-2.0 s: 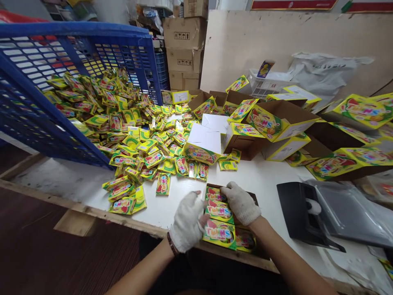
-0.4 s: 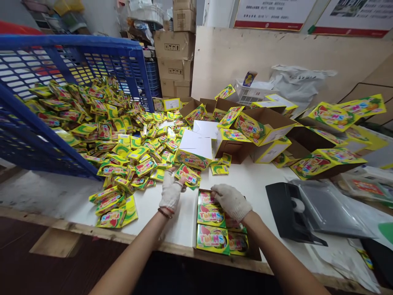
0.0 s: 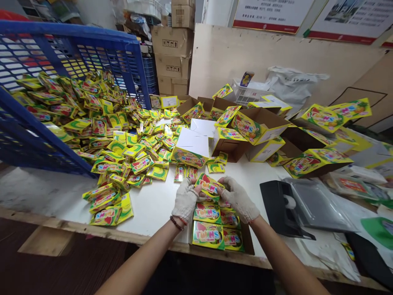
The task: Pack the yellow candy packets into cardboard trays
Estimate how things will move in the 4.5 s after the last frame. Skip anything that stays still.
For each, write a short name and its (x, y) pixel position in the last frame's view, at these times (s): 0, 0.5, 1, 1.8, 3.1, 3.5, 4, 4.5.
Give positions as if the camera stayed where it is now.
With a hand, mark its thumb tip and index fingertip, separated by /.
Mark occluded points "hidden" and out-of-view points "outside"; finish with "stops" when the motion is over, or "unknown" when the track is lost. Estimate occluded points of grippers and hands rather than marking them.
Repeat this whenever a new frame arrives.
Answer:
yellow candy packet: (210, 187) (209, 196) (205, 194) stops
stack of yellow candy packets: (106, 215) (106, 215) (106, 215) (134, 208) (156, 219) (145, 218) (175, 215) (235, 230)
left hand: (202, 182)/(196, 182) (208, 205)/(208, 196) (198, 201)/(194, 188) (136, 215)/(136, 209) unknown
right hand: (220, 185)/(220, 181) (213, 193)/(210, 191) (206, 203)/(206, 191) (165, 219)/(170, 197) (157, 217)/(158, 210) (148, 224)/(150, 212) (178, 223)/(179, 199) (235, 234)/(226, 224)

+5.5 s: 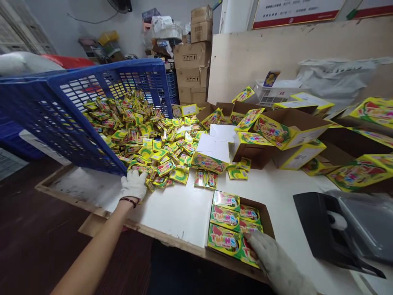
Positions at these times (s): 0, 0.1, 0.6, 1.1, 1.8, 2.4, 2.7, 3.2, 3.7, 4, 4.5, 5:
yellow candy packet: hidden (138, 177) (226, 204) (255, 218) (248, 223) hidden hidden hidden hidden hidden hidden hidden
yellow candy packet: hidden hidden (183, 174) (183, 174) (192, 175) (259, 201) (253, 207) hidden hidden hidden hidden hidden
yellow candy packet: (201, 178) (201, 178) (201, 178) (201, 178) (201, 178) (201, 178) (201, 178) (201, 178) (201, 178) (202, 177) (201, 185) (228, 195)
left hand: (144, 183)/(147, 174) (141, 184)/(144, 177) (226, 207)/(224, 202) (200, 187)/(201, 177) (192, 181)/(189, 179) (239, 214)/(236, 200) (233, 216)/(232, 202) (204, 178)/(197, 174) (208, 180)/(197, 175) (206, 182)/(197, 178) (201, 188)/(195, 180) (233, 194)/(227, 191)
right hand: (256, 250)/(242, 234) (256, 250)/(243, 234) (239, 202)/(232, 199) (261, 214)/(256, 212) (254, 231)/(246, 221) (259, 199)/(253, 196) (252, 204)/(248, 201) (248, 206)/(245, 205) (253, 204)/(249, 202) (250, 206)/(247, 205) (255, 208)/(251, 208) (261, 204)/(256, 202)

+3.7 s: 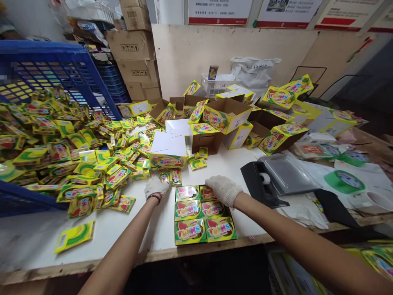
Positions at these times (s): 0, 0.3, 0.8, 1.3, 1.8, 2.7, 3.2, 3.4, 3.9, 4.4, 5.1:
yellow candy packet: (165, 177) (165, 179) (165, 188) (186, 191) (184, 192) (184, 192) (184, 193) (184, 192) (215, 185) (217, 207) (213, 208)
yellow candy packet: (124, 203) (124, 203) (124, 203) (124, 203) (124, 203) (124, 203) (124, 203) (124, 203) (124, 203) (131, 206) (191, 199)
left hand: (171, 180)/(160, 179) (170, 183)/(160, 181) (165, 190)/(158, 185) (190, 188)/(186, 186) (186, 191)/(183, 189) (188, 191)/(184, 190) (188, 190)/(185, 190) (186, 190)/(183, 189) (184, 186)/(183, 180) (125, 209)/(133, 200) (191, 191)/(186, 185)
right hand: (211, 190)/(209, 188) (210, 192)/(208, 192) (213, 192)/(211, 193) (217, 187)/(214, 187) (214, 190)/(211, 191) (212, 199)/(206, 195) unknown

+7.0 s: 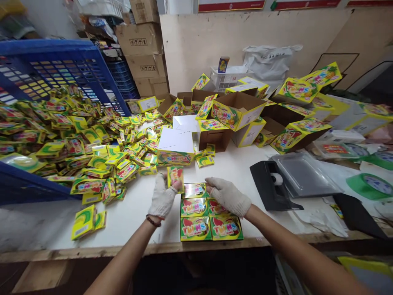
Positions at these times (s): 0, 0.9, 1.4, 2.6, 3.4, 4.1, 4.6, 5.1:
yellow candy packet: (176, 178) (215, 190) hidden hidden hidden hidden hidden hidden
yellow candy packet: hidden (151, 159) (179, 186) (215, 190) hidden hidden hidden hidden
left hand: (181, 182)/(174, 177) (156, 171)/(156, 163) (176, 175)/(174, 172) (193, 182)/(193, 182) (212, 212)/(204, 189) (209, 214)/(208, 197) stops
right hand: (207, 188)/(203, 181) (219, 201)/(215, 203) (211, 187)/(206, 193) (215, 184)/(210, 183) (209, 188)/(210, 185) (289, 179)/(294, 180) unknown

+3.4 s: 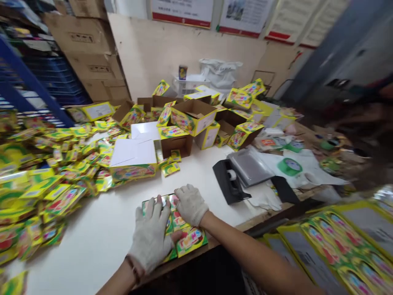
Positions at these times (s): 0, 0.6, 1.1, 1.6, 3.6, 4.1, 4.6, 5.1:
clear plastic tray cover: hidden (250, 163) (250, 163) (246, 163) (183, 168) (175, 198) (168, 224) (172, 223)
left hand: (179, 223)/(171, 201) (178, 226)/(177, 206) stops
right hand: (175, 198)/(177, 194) (243, 173)/(246, 174) unknown

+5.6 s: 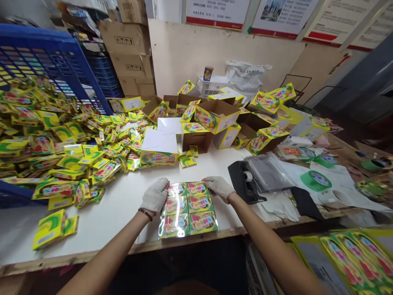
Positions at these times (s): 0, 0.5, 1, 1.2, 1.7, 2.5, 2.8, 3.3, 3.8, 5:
cardboard display tray: (188, 210) (188, 210) (188, 210) (188, 210) (188, 210) (188, 210) (188, 210) (188, 210) (188, 210) (199, 187)
yellow candy packet: (176, 190) (176, 190) (176, 190) (176, 190) (176, 190) (176, 190) (176, 190) (176, 190) (176, 190) (185, 176)
stack of yellow candy packets: (203, 221) (203, 221) (203, 221) (203, 221) (203, 221) (203, 221) (203, 221) (203, 221) (203, 221) (213, 197)
clear plastic tray cover: (188, 209) (189, 207) (190, 205) (190, 205) (190, 205) (190, 205) (190, 205) (190, 205) (190, 205) (199, 187)
strip of clear tape: hidden hidden hidden hidden (266, 190) (260, 208) (255, 214) (213, 200) hidden hidden
left hand: (168, 186)/(171, 189) (207, 197)/(208, 186) (210, 197)/(212, 187) (211, 198)/(212, 189) (216, 210)/(212, 190) (216, 210)/(212, 189) (216, 211)/(213, 190) (210, 200)/(213, 189) (190, 236)/(203, 229) (192, 211)/(195, 215)
right hand: (205, 183)/(200, 183) (212, 213)/(208, 200) (219, 224)/(217, 215) (218, 224)/(216, 219) (267, 195)/(264, 199) (261, 206)/(262, 214) (254, 214)/(258, 220) (213, 206)/(217, 205) (242, 203)/(241, 205) (246, 205)/(249, 213)

